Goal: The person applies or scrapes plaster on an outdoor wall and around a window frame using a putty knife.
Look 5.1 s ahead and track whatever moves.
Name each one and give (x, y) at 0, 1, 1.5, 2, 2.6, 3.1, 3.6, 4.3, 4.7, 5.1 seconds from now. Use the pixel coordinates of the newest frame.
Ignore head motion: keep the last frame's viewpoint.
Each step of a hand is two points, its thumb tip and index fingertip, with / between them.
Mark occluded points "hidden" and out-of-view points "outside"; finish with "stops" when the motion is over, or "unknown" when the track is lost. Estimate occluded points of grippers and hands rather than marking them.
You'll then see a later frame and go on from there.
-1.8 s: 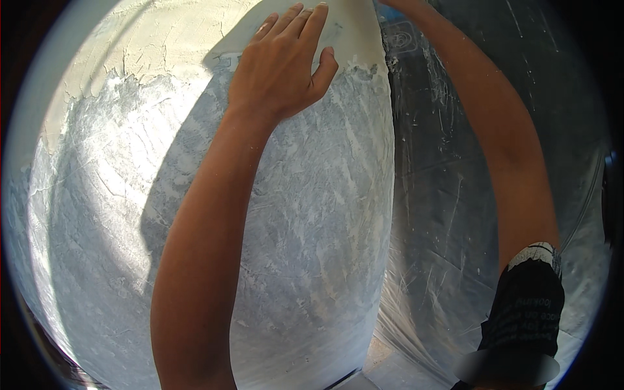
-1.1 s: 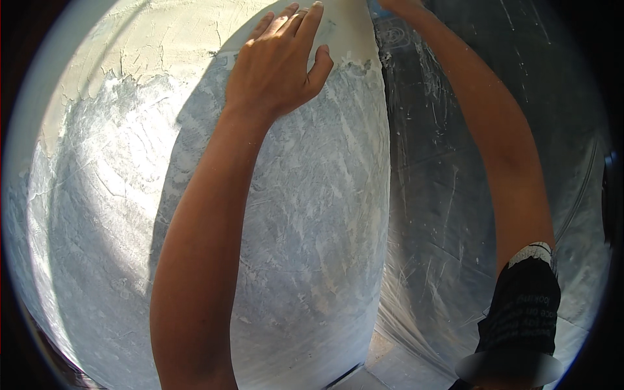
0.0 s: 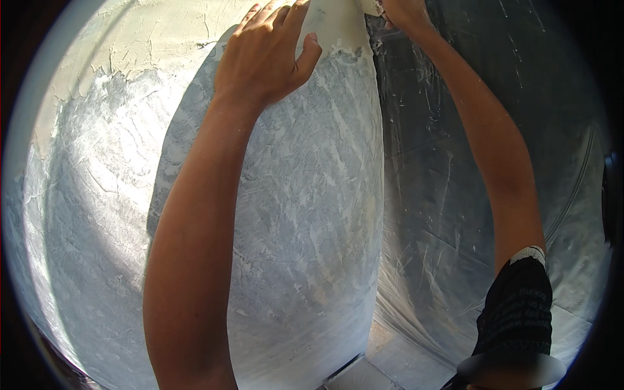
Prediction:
pink plaster-covered putty scraper: (371, 7) (383, 18) (385, 30) (390, 49) (420, 245) (388, 374) (347, 389) outside outside (361, 385)
left hand: (304, 38)/(295, 2) (304, 37)/outside (302, 38)/(295, 2) (301, 37)/(297, 1) (297, 162)/(293, 115) (335, 370)/(331, 352) outside/(317, 387) outside outside/(316, 389) (319, 389)/(311, 372)
right hand: outside/(385, 9) (385, 7)/(393, 23) (381, 40)/(386, 48) (390, 59)/(386, 65) (430, 250)/(418, 252) (391, 378)/(388, 377) outside outside outside (366, 387)/(362, 382)

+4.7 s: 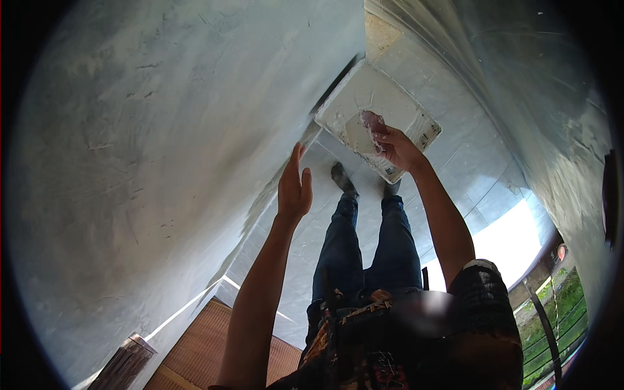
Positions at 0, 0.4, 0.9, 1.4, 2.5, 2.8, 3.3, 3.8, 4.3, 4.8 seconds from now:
pink plaster-covered putty scraper: (368, 132) (372, 136) (198, 276) (138, 382) hidden hidden hidden hidden hidden hidden
left hand: (305, 169)/(296, 143) (270, 180)/(240, 138) (134, 337)/(82, 327) outside/(93, 387) unknown
right hand: (374, 134)/(366, 128) (384, 142)/(374, 128) (225, 289)/(200, 269) (151, 389)/(131, 380) unknown

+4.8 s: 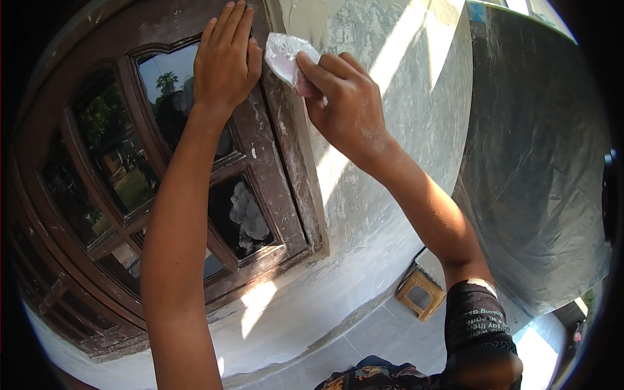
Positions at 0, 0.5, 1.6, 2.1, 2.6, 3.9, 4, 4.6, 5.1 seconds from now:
pink plaster-covered putty scraper: (293, 62) (293, 45) (287, 24) (282, 31) (279, 45) (310, 48) (305, 61) (287, 73) (287, 85)
right hand: (306, 86)/(298, 61) (304, 66)/(302, 46) (298, 44)/(294, 22) (295, 51)/(291, 28) (292, 62)/(286, 46) (313, 63)/(313, 48) (308, 80)/(307, 60) (298, 93)/(293, 65) (302, 98)/(300, 70)

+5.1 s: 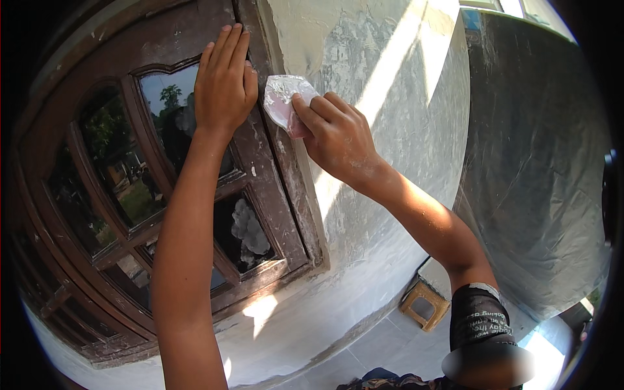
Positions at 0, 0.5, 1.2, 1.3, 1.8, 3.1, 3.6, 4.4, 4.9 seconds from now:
pink plaster-covered putty scraper: (290, 103) (293, 90) (320, 68) (297, 99) (283, 107) (291, 84) (302, 101) (308, 78) (296, 95)
right hand: (304, 116)/(302, 88) (310, 107)/(305, 80) (319, 92)/(322, 71) (305, 117)/(306, 92) (294, 121)/(293, 93) (306, 105)/(297, 78) (313, 113)/(312, 88) (312, 107)/(311, 81) (307, 120)/(302, 88)

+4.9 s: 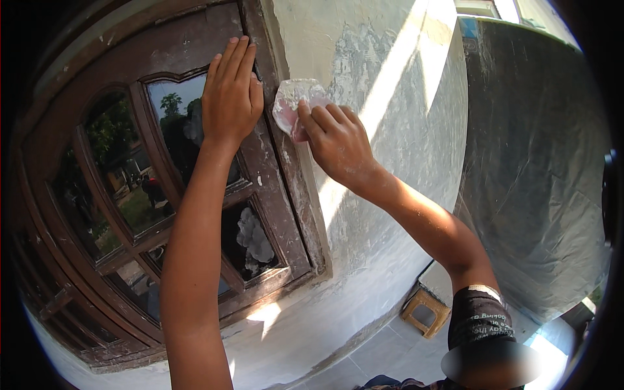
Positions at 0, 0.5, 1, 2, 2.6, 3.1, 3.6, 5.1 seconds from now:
pink plaster-covered putty scraper: (298, 107) (305, 109) (294, 111) (286, 99) (295, 28) (319, 27) (313, 34) (310, 101)
right hand: (309, 131)/(305, 101) (312, 122)/(313, 98) (303, 122)/(305, 96) (294, 105)/(298, 87) (304, 48)/(302, 37) (321, 54)/(321, 40) (312, 60)/(313, 49) (312, 129)/(313, 104)

